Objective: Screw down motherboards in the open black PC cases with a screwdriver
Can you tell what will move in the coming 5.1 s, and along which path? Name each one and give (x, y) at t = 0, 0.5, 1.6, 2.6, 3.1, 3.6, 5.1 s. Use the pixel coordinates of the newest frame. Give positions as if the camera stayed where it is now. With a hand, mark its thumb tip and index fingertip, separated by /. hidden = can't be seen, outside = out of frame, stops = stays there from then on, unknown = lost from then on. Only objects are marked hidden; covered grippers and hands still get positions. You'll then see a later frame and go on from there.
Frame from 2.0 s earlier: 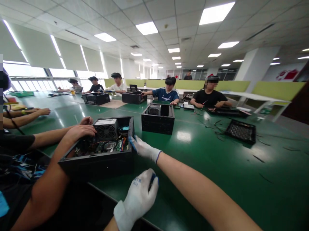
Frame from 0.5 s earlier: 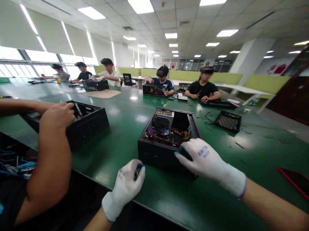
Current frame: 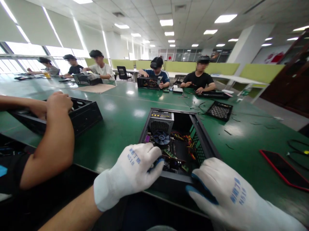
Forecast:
black PC case with loose RAM stick: (174, 151) (178, 158) (179, 162) (185, 162) (187, 165) stops
CPU fan with blue center: (161, 138) (161, 138) (175, 139) (189, 132) (191, 135) stops
left hand: (161, 161)/(157, 162) (168, 185)/(161, 189) (168, 184)/(162, 188) (166, 178)/(167, 172) (168, 149)/(169, 142) (162, 152)/(166, 144) (162, 151)/(163, 146)
right hand: (190, 187)/(195, 182) (208, 207)/(203, 186) (180, 150)/(181, 150) (182, 132)/(185, 130) (184, 135)/(186, 132) (186, 137)/(186, 133) (185, 138)/(186, 134)

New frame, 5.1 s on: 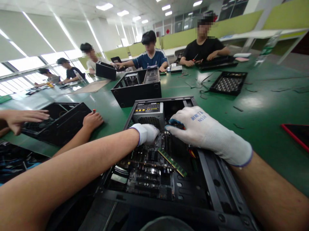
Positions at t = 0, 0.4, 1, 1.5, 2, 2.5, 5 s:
large black PC case with red card: (137, 87) (137, 87) (137, 87) (137, 87) (137, 87) (137, 87) (139, 93)
right hand: (167, 128)/(172, 122) (168, 128)/(173, 124) (168, 128)/(172, 123) (167, 128)/(173, 124) (168, 128)/(172, 123) (168, 124)/(171, 121) (138, 96)/(142, 88)

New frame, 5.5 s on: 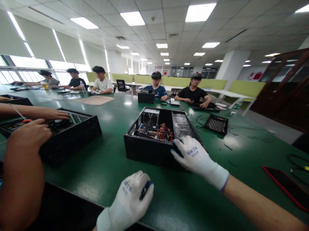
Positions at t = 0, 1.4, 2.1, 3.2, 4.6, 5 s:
large black PC case with red card: (162, 137) (193, 186) (194, 190) stops
black CPU fan on square heatsink: hidden (174, 163) (186, 158) (188, 158) (189, 157) (184, 161)
left hand: (150, 184)/(149, 186) outside outside (172, 171)/(171, 164) (172, 174)/(171, 164) (178, 166)/(172, 157)
right hand: (173, 150)/(175, 143) (197, 191)/(199, 175) (188, 168)/(187, 153) (189, 168)/(186, 152) (189, 168)/(186, 151) (184, 171)/(183, 156)

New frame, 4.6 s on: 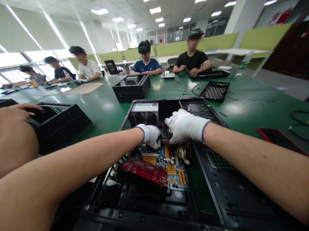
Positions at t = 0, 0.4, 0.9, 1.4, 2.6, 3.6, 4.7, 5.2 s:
large black PC case with red card: (171, 164) (171, 164) (164, 147) (131, 150) (78, 131) (61, 122) stops
black PC case with gray motherboard: (132, 89) (132, 89) (132, 89) (132, 89) (132, 89) (130, 94) (151, 137) (157, 149)
black CPU fan on square heatsink: (167, 132) (159, 137) (146, 137) (146, 137) hidden hidden hidden hidden
left hand: (157, 149)/(158, 140) (157, 142)/(153, 134) (141, 184)/(138, 182) (122, 185)/(117, 184) (152, 140)/(152, 142) (150, 139)/(148, 140) (138, 154)/(132, 158) (142, 181)/(133, 187)
right hand: (169, 142)/(170, 126) (164, 146)/(166, 131) (223, 139)/(217, 129) (180, 121)/(179, 121) (102, 106)/(109, 109) (132, 94)/(137, 91) (169, 166)/(172, 161) (183, 197)/(181, 188)

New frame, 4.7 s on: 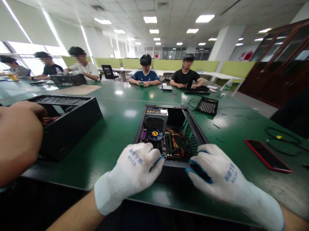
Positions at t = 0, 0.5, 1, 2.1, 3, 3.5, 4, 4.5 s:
black PC case with gray motherboard: (169, 142) (179, 155) (180, 159) (182, 162) (185, 161) stops
CPU fan with yellow center: (155, 135) (155, 135) (155, 135) (179, 138) (182, 131) (186, 132) (187, 132) (187, 134)
left hand: (161, 159)/(154, 163) (170, 185)/(162, 191) (174, 193)/(166, 198) (175, 192)/(166, 197) (172, 192)/(168, 193) (170, 153)/(169, 147) (161, 154)/(164, 147) (162, 150)/(162, 145)
right hand: (189, 170)/(191, 165) (210, 198)/(208, 190) unknown

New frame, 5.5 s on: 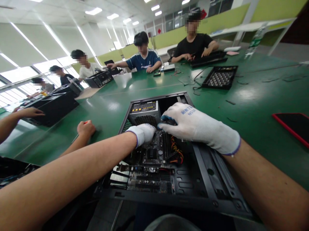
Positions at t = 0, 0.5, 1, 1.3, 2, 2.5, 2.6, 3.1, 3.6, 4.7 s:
black PC case with gray motherboard: (164, 154) (164, 154) (164, 154) (164, 154) (154, 151) (114, 143) (101, 141) (72, 137) (59, 131) (59, 131)
right hand: (161, 126)/(166, 123) (161, 126)/(165, 123) (161, 127)/(166, 124) (161, 126)/(165, 121) (196, 125)/(198, 112) (150, 120)/(149, 113) unknown

